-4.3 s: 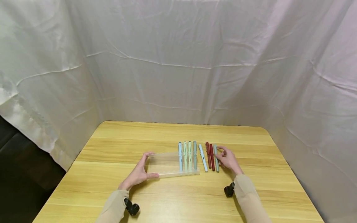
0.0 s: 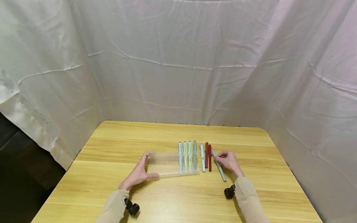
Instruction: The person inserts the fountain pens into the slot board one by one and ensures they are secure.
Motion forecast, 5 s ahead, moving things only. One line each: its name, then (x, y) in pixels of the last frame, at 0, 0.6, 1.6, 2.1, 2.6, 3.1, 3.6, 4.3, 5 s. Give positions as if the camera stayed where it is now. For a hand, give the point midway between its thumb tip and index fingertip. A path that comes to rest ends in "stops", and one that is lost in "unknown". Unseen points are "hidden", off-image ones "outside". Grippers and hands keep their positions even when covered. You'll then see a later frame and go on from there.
gray-green fountain pen: (219, 166) (219, 163) (217, 160) (214, 157) (210, 155) (203, 155) (196, 155) (185, 156) (180, 158)
right hand: (217, 158) (216, 155) (215, 150) (212, 149) (209, 147) (203, 148) (196, 148) (186, 150) (181, 154)

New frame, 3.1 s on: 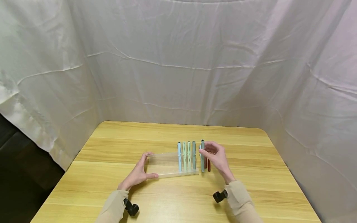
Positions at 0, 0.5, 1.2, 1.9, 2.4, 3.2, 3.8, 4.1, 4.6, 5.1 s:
gray-green fountain pen: (202, 155) (195, 155) (184, 156) (179, 158) (178, 160) (177, 160) stops
right hand: (202, 148) (195, 148) (185, 151) (180, 154) (178, 156) (177, 154) (176, 153) (175, 152) stops

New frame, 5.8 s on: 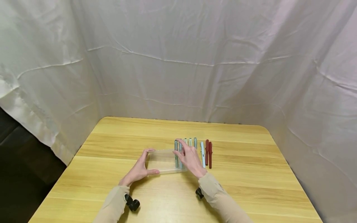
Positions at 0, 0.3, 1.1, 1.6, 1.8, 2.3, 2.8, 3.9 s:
right hand: (176, 146) (176, 145) (175, 145) (175, 144) (175, 144) (176, 143) (180, 142) (215, 142)

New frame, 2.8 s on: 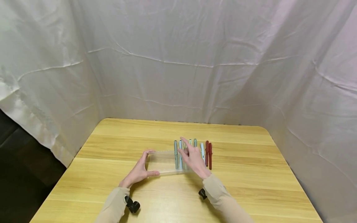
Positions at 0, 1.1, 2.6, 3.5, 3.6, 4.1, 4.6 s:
dark red fountain pen: (210, 156) (210, 156) (210, 156) (212, 159) (214, 160) (213, 162) (214, 164)
right hand: (180, 143) (215, 143) (213, 148) (214, 150) (214, 151) stops

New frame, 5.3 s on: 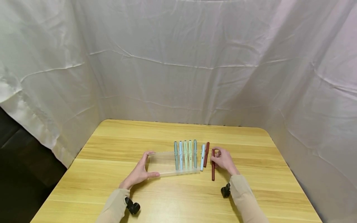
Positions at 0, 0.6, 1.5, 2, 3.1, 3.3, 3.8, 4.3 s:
dark red fountain pen: (213, 165) (212, 163) (211, 157) (208, 154) (200, 148) (199, 147) (192, 148) (184, 150)
right hand: (213, 153) (212, 150) (213, 145) (212, 143) (203, 138) (202, 137) (194, 138) (187, 140)

